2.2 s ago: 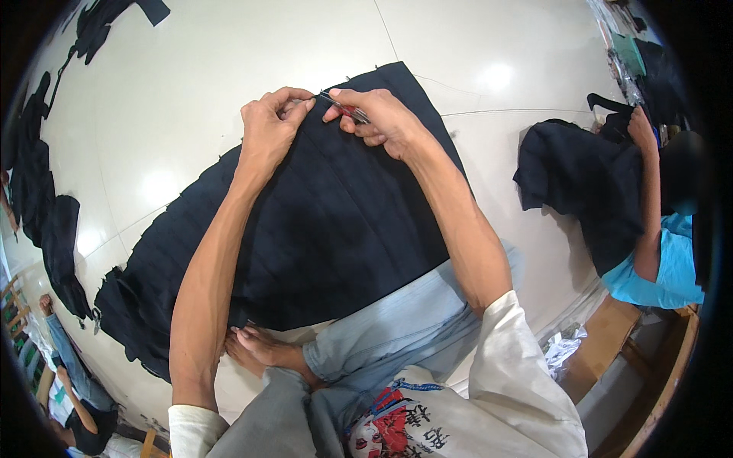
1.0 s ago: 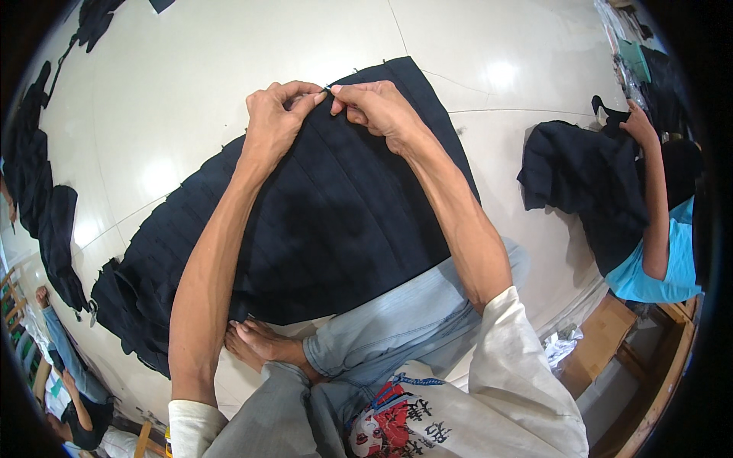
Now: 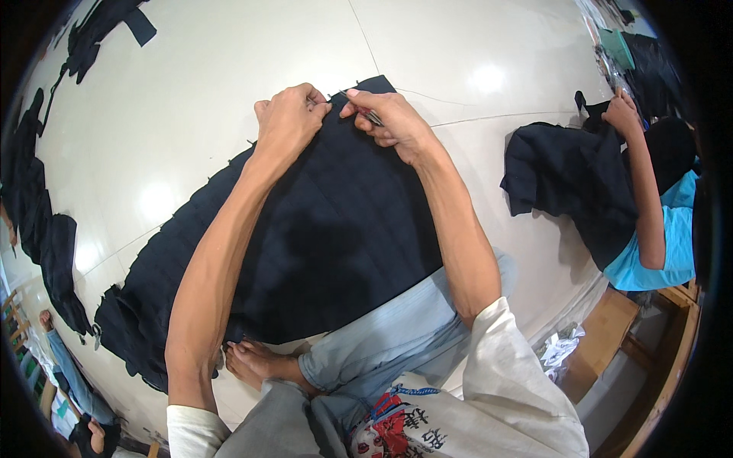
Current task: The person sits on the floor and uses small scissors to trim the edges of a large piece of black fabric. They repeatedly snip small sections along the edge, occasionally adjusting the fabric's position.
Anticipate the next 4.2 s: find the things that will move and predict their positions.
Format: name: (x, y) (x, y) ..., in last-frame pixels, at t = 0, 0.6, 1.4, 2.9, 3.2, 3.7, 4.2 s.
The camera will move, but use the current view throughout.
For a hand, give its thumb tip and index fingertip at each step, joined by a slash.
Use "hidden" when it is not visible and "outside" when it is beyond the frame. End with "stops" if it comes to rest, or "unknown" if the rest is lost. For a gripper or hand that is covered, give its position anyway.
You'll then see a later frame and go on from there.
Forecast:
large black pleated fabric: (307, 235) (307, 231) (305, 232) (321, 233) stops
small red thread snips: (366, 113) (345, 96) (331, 106) (383, 88) (384, 85) (363, 91) (359, 94)
left hand: (326, 104)/(317, 105) (312, 101)/(310, 103) (315, 107)/(313, 108) (342, 96)/(337, 101) (342, 95)/(335, 101) (343, 98)/(336, 102) (346, 106)/(339, 111)
right hand: (353, 89)/(349, 116) (342, 90)/(341, 114) (330, 100)/(334, 124) (366, 91)/(376, 106) (365, 81)/(372, 101) (368, 87)/(369, 118) (362, 95)/(370, 118)

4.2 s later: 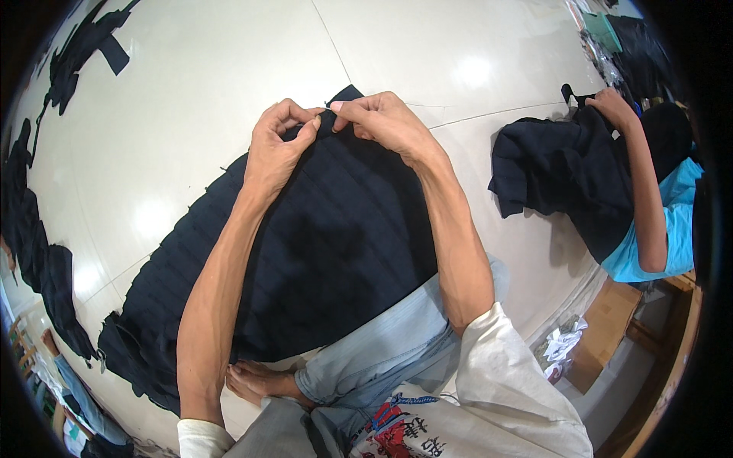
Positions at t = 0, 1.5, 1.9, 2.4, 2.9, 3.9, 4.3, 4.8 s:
large black pleated fabric: (307, 252) (300, 254) (197, 308) (172, 279) (162, 281) (155, 298) (181, 266) (174, 269)
small red thread snips: (332, 108) (361, 101) (255, 235) (346, 31) (224, 121) (323, 118) (401, 34) (344, 71)
left hand: (319, 121)/(313, 127) (297, 117)/(290, 106) (137, 349)/(120, 340) (136, 351)/(128, 343) (187, 367)/(166, 354) (133, 353)/(119, 346) (110, 315)/(110, 314) (107, 321)/(106, 322)
right hand: (334, 109)/(346, 131) (335, 107)/(358, 123) (254, 234)/(264, 222) (339, 34)/(336, 12) (227, 113)/(213, 111) (310, 126)/(322, 90) (394, 36)/(400, 16) (330, 77)/(345, 50)

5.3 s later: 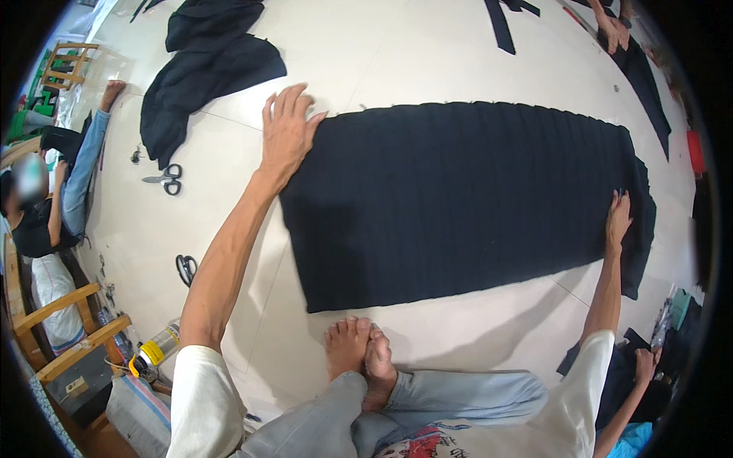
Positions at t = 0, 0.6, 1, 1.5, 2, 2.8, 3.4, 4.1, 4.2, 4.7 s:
large black pleated fabric: (464, 200) (485, 196) (496, 197) (498, 208) (485, 212) (454, 241) (453, 241) (451, 245) (454, 240) (454, 239)
small red thread snips: (620, 195) (542, 212) (472, 291) (433, 283) (422, 290) (402, 318) (392, 314) stops
left hand: (319, 116)/(313, 103) (382, 269)/(380, 230) (345, 282)/(339, 253) (369, 285)/(377, 306) (384, 302)/(376, 312) (378, 316)/(371, 324) stops
right hand: (614, 193)/(625, 188) (536, 209)/(547, 208) (458, 283)/(456, 295) (409, 288)/(417, 304) (403, 294)/(408, 311) (407, 325)/(391, 332) (399, 325)/(385, 334) stops

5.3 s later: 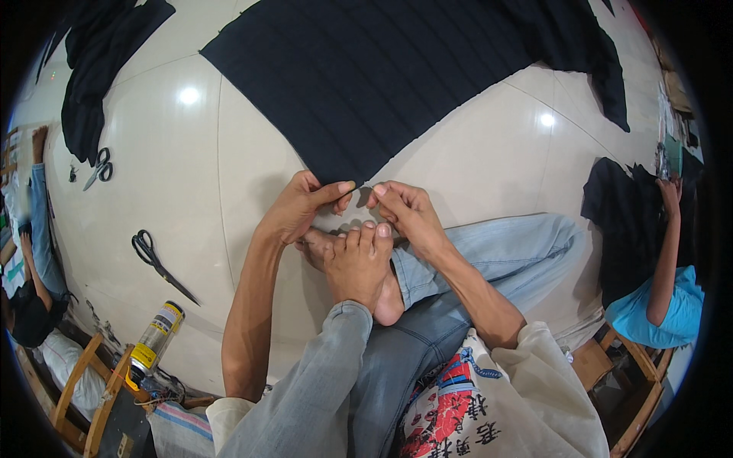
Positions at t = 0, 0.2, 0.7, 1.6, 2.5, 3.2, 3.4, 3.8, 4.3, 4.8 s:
large black pleated fabric: (399, 60) (398, 60) (408, 53) (417, 20) stops
small red thread snips: (371, 189) (371, 188) (421, 151) (226, 231) (183, 237) stops
large black tailor shears: (157, 263) (157, 263) (157, 263) (160, 251) (350, 245) (213, 236) (204, 244) stops
left hand: (351, 184)/(347, 198) (350, 184)/(347, 199) (350, 180)/(345, 195) (170, 264)/(158, 265) (327, 246)/(322, 224) (200, 235)/(192, 234) (159, 211)/(143, 212) (108, 190)/(96, 203) (72, 191)/(61, 198) (61, 213)/(54, 220)
right hand: (378, 187)/(372, 209) (377, 185)/(370, 207) (422, 150)/(406, 170) (232, 251)/(216, 225) (376, 257)/(349, 227) (236, 234)/(212, 224) (211, 232)/(193, 220) (130, 81)/(123, 72) (127, 111)/(123, 93) (125, 118)/(120, 99)

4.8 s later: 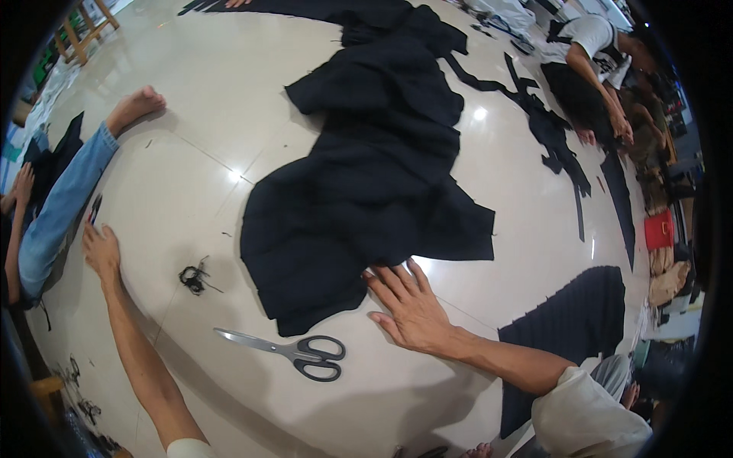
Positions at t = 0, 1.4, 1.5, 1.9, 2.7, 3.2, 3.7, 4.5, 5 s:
large black pleated fabric: (567, 326) (574, 330) (564, 320) (548, 330) (542, 338) (535, 350) stops
small blue-handled thread snips: (95, 211) (588, 372) (597, 370) (566, 364) (496, 392) (490, 402) (462, 428) (458, 422) (457, 420)
left hand: (102, 226)/(86, 220) (544, 371)/(547, 348) (526, 367)/(528, 345) (507, 352)/(506, 328) (501, 414)/(494, 413) (500, 421)/(502, 418) stops
right hand: (373, 313)/(371, 274) (589, 365)/(584, 357) (588, 361)/(586, 353) (565, 364)/(571, 355) (517, 415)/(520, 405) (519, 408)/(516, 419) (517, 430)/(500, 436) (511, 428)/(498, 437) (510, 428)/(497, 437)

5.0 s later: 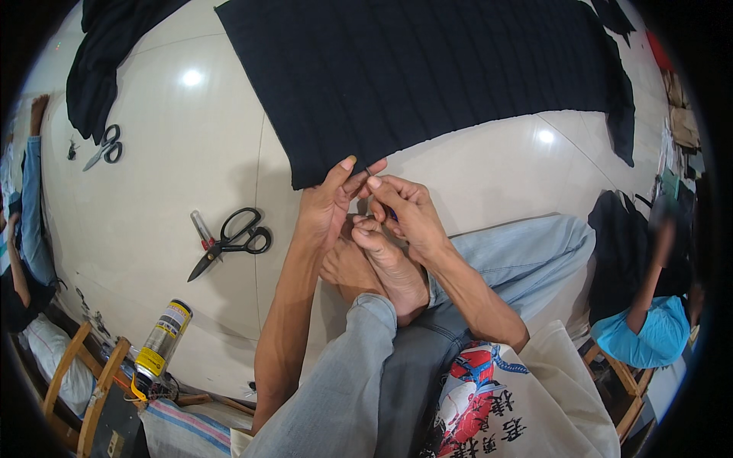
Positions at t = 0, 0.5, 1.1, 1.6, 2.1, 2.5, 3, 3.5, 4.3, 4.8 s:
large black pleated fabric: (418, 66) (442, 57) (436, 67) (430, 65) (428, 67) (430, 67) (436, 63) (454, 62) (444, 69) (441, 71)
small blue-handled thread snips: (385, 202) (428, 160) (416, 193) (415, 199) (414, 201) (414, 201) (442, 208) (458, 159) (430, 190) (424, 185)
left hand: (349, 160)/(353, 166) (367, 142)/(384, 152) (373, 155)/(379, 162) (376, 152)/(383, 162) (377, 153)/(382, 161) (379, 155)/(379, 161) (381, 150)/(383, 157) (409, 135)/(410, 149) (402, 147)/(404, 151) (404, 147)/(404, 151)
right hand: (375, 177)/(362, 198) (415, 132)/(415, 156) (417, 174)/(399, 190) (404, 167)/(392, 193) (402, 168)/(392, 195) (402, 168)/(394, 196) (437, 165)/(420, 187) (446, 134)/(447, 154) (432, 159)/(409, 189) (426, 155)/(408, 187)

